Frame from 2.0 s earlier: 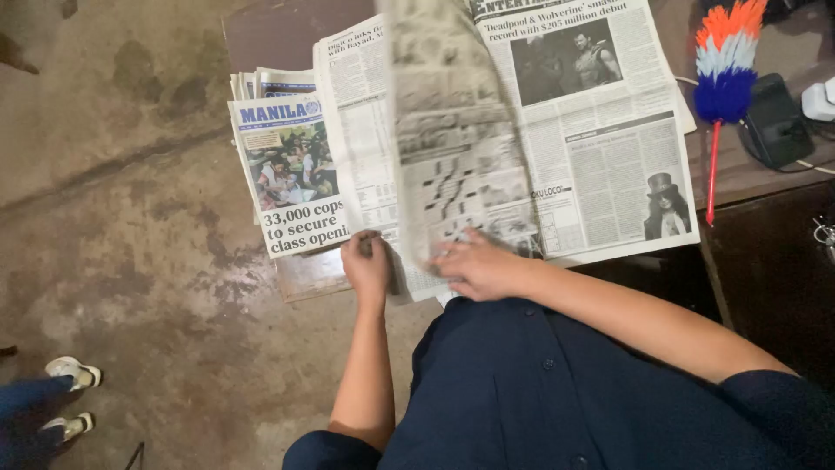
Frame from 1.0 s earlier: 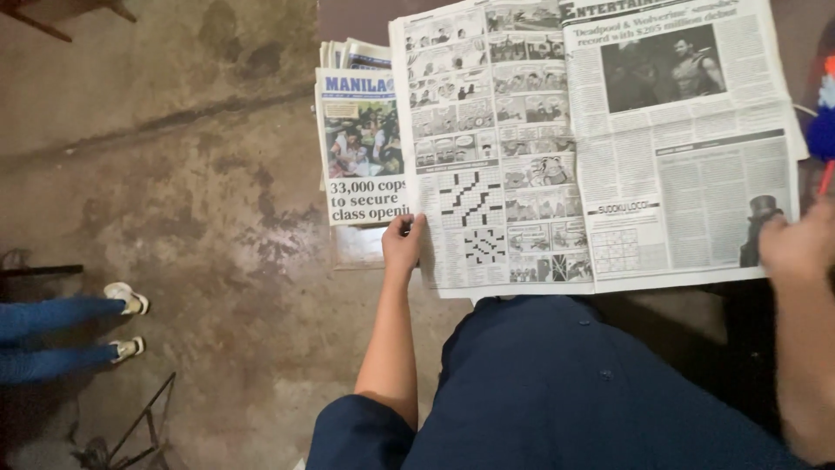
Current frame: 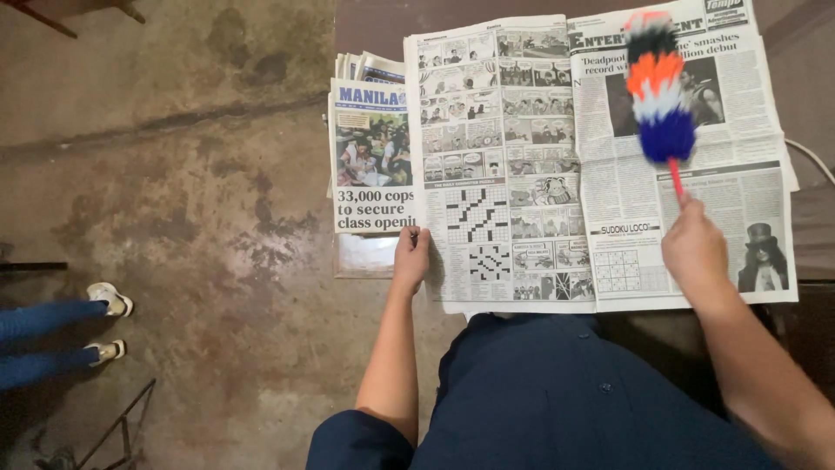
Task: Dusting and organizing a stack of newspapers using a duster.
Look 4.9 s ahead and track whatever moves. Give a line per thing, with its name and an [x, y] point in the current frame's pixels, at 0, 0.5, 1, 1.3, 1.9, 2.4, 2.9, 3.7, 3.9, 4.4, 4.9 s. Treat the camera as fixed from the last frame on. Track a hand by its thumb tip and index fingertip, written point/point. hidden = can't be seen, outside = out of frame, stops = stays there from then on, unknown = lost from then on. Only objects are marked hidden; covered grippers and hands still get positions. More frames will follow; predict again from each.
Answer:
multicolored feather duster with red handle: [663, 115] [736, 101] [674, 143] [630, 211] [819, 149] [815, 145] [815, 145] [815, 145] [815, 145] [807, 140] [485, 208]
left hand: [424, 233]/[426, 236] [422, 235]/[423, 235] [414, 238]/[414, 239] [414, 229]/[415, 232] [415, 224]/[412, 223] [422, 229]/[424, 237] [423, 228]/[425, 236] [442, 228]/[440, 234] [425, 223]/[423, 231] [427, 222]/[429, 234] [424, 228]/[424, 238]
right hand: [681, 212]/[687, 202] [720, 206]/[724, 193] [690, 265]/[683, 263] [690, 309]/[683, 287] [766, 255]/[784, 247] [758, 260]/[764, 257] [673, 215]/[675, 207] [567, 242]/[572, 225] [642, 244]/[648, 230] [785, 251]/[789, 249] [588, 268]/[567, 245]

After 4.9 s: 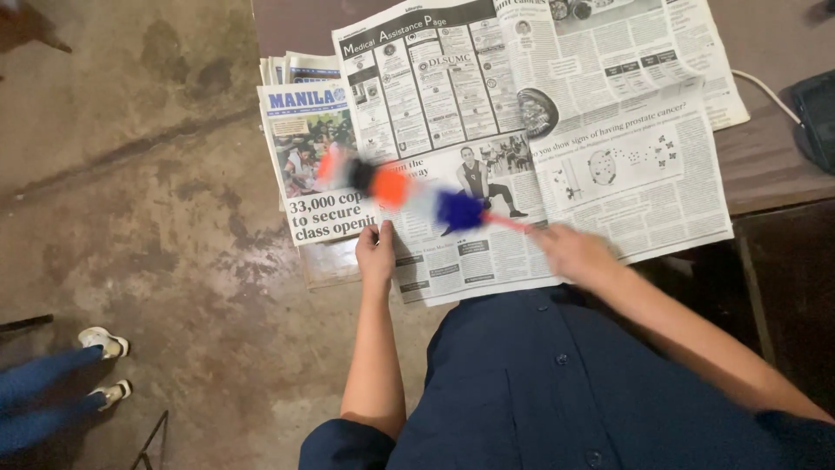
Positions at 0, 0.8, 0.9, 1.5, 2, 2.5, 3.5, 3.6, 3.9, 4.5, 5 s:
multicolored feather duster with red handle: [433, 201] [615, 89] [594, 103] [784, 119] [786, 75] stops
left hand: [386, 225]/[388, 234] [391, 216]/[393, 226] [390, 214]/[392, 226] [376, 211]/[381, 219] [373, 221]/[377, 222] [374, 223]/[378, 226] [377, 224]/[381, 226] [377, 224]/[381, 226] [375, 222]/[378, 225] [354, 204]/[355, 205] [354, 206]/[356, 209]
right hand: [552, 243]/[528, 223] [641, 196]/[639, 175] [622, 231]/[617, 235] [766, 250]/[785, 219] [732, 198]/[763, 192] [730, 213]/[735, 203] [720, 211]/[726, 200] [722, 209]/[727, 199] [723, 209]/[729, 197] [741, 217]/[741, 207] [749, 216]/[753, 201]

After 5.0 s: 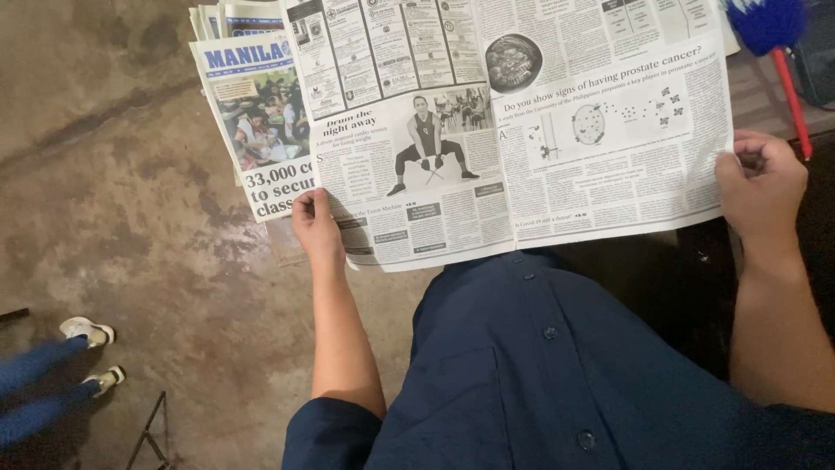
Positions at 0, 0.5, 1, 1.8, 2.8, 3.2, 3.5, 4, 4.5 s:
Manila Bulletin newspaper with budget headline: [501, 107] [501, 109] [502, 106] [494, 104] [404, 127] [410, 129] [415, 135] [420, 147] [397, 144]
multicolored feather duster with red handle: [762, 16] [762, 16] [762, 16] [762, 16] [762, 16] outside [472, 60] [441, 12] [326, 122]
left hand: [318, 193]/[321, 195] [321, 195]/[324, 196] [325, 196]/[329, 199] [331, 196]/[334, 197] [349, 203]/[365, 212] [356, 208]/[365, 213] [366, 207]/[371, 213] [376, 211]/[377, 213] [401, 235]/[403, 242]
right hand: [730, 160]/[734, 144] [730, 155]/[735, 140] [732, 150]/[736, 139] [654, 133]/[659, 111] [731, 97]/[759, 72] [754, 121]/[761, 119] [573, 169]/[570, 153] [555, 116]/[555, 112] [515, 156]/[503, 139]

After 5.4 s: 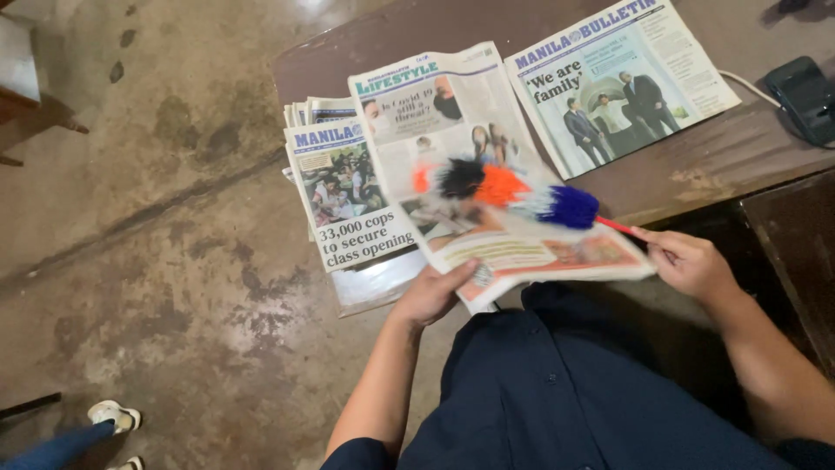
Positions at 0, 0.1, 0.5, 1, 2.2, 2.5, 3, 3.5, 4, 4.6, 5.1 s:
Manila Bulletin newspaper with budget headline: [476, 180] [468, 181] [433, 143] [444, 162] [375, 162] [377, 171] stops
multicolored feather duster with red handle: [538, 198] [564, 161] [674, 82] [594, 72] [499, 96] [617, 62] [652, 40] [735, 19] [751, 8] outside [767, 7]
Manila Bulletin newspaper with 'We are family' headline: [621, 86] [621, 86] [621, 86] [621, 86] [621, 86] [621, 86] [621, 86] [589, 75] [581, 90] [590, 93] [593, 104]
left hand: [472, 268]/[481, 254] [442, 263]/[452, 240] [445, 167]/[441, 136] [482, 234]/[487, 195] [366, 238]/[374, 240] [404, 241]/[416, 250] [542, 186]/[548, 190] [560, 162]/[518, 157] [520, 184]/[504, 173] [528, 164]/[498, 164] [505, 155]/[498, 155]
right hand: [656, 252]/[640, 236] [671, 230]/[662, 215] [694, 216]/[698, 193] [641, 180]/[640, 166] [587, 195]/[593, 175] [643, 177]/[650, 164] [688, 168]/[688, 159] [717, 169]/[714, 164] [728, 163]/[727, 154] [741, 167]/[741, 157] [753, 171]/[753, 160]

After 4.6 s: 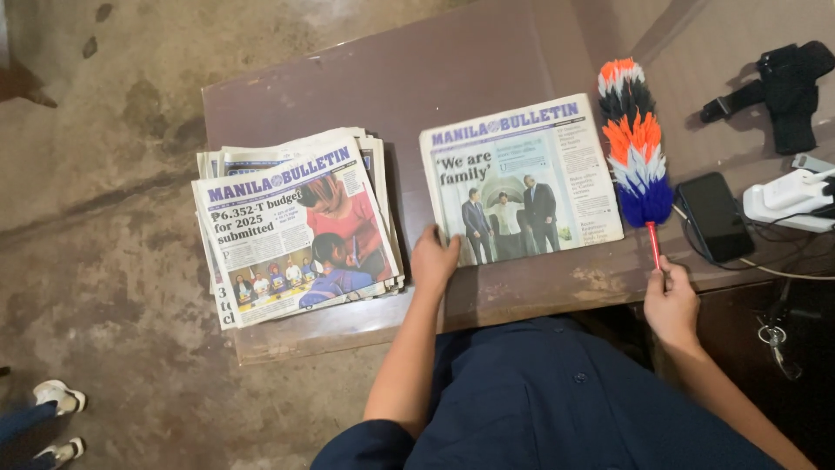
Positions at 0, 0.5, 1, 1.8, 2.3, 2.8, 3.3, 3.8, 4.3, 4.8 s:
multicolored feather duster with red handle: [641, 176] [626, 196] [641, 190] [640, 198] [640, 198] [640, 198] [640, 198] [640, 198] [640, 198] [641, 167]
Manila Bulletin newspaper with 'We are family' headline: [522, 181] [529, 187] [512, 195] [515, 206] [520, 230] [521, 236] [522, 232] [515, 240] [527, 173] [494, 206]
left hand: [456, 238]/[432, 229] [444, 217]/[440, 214] [440, 229]/[420, 211] [445, 250]/[434, 235] [438, 248]/[430, 242] [449, 235]/[437, 216] [450, 209]/[438, 208] [474, 285]/[475, 270] [367, 158]/[371, 144] [437, 221]/[398, 204]
right hand: [657, 276]/[661, 265] [666, 284]/[671, 270] [662, 284]/[667, 274] [601, 233]/[609, 224] [605, 267]/[614, 256] [610, 277]/[614, 268] [609, 273]/[611, 263] [612, 270]/[612, 258] [631, 243]/[632, 224] [636, 246]/[656, 227]

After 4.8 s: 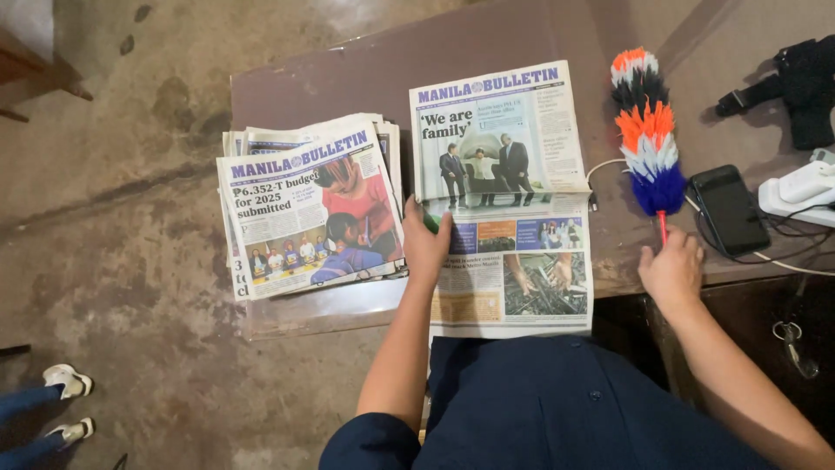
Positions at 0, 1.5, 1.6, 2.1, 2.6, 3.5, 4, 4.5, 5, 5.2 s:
multicolored feather duster with red handle: [652, 163] [569, 197] [514, 256] [567, 209] [600, 159] [608, 167] [525, 201] [448, 199] [388, 157] [321, 241]
Manila Bulletin newspaper with 'We are family' headline: [504, 202] [507, 185] [513, 187] [510, 182] [507, 185] [503, 185] [436, 210] [441, 197] stops
left hand: [447, 217]/[410, 198] [455, 221]/[439, 204] [449, 229]/[438, 214] [525, 263]/[528, 269] [544, 313]/[542, 309] [443, 271]/[444, 269] [331, 332]/[334, 317] [307, 321]/[305, 323] stops
right hand: [648, 251]/[670, 232] [610, 296]/[599, 261] [599, 326]/[578, 300] [633, 298]/[624, 281] [647, 250]/[643, 225] [620, 261]/[622, 239] [595, 279]/[585, 248] [543, 263]/[541, 245] [517, 210]/[515, 188] [483, 255]/[474, 236]

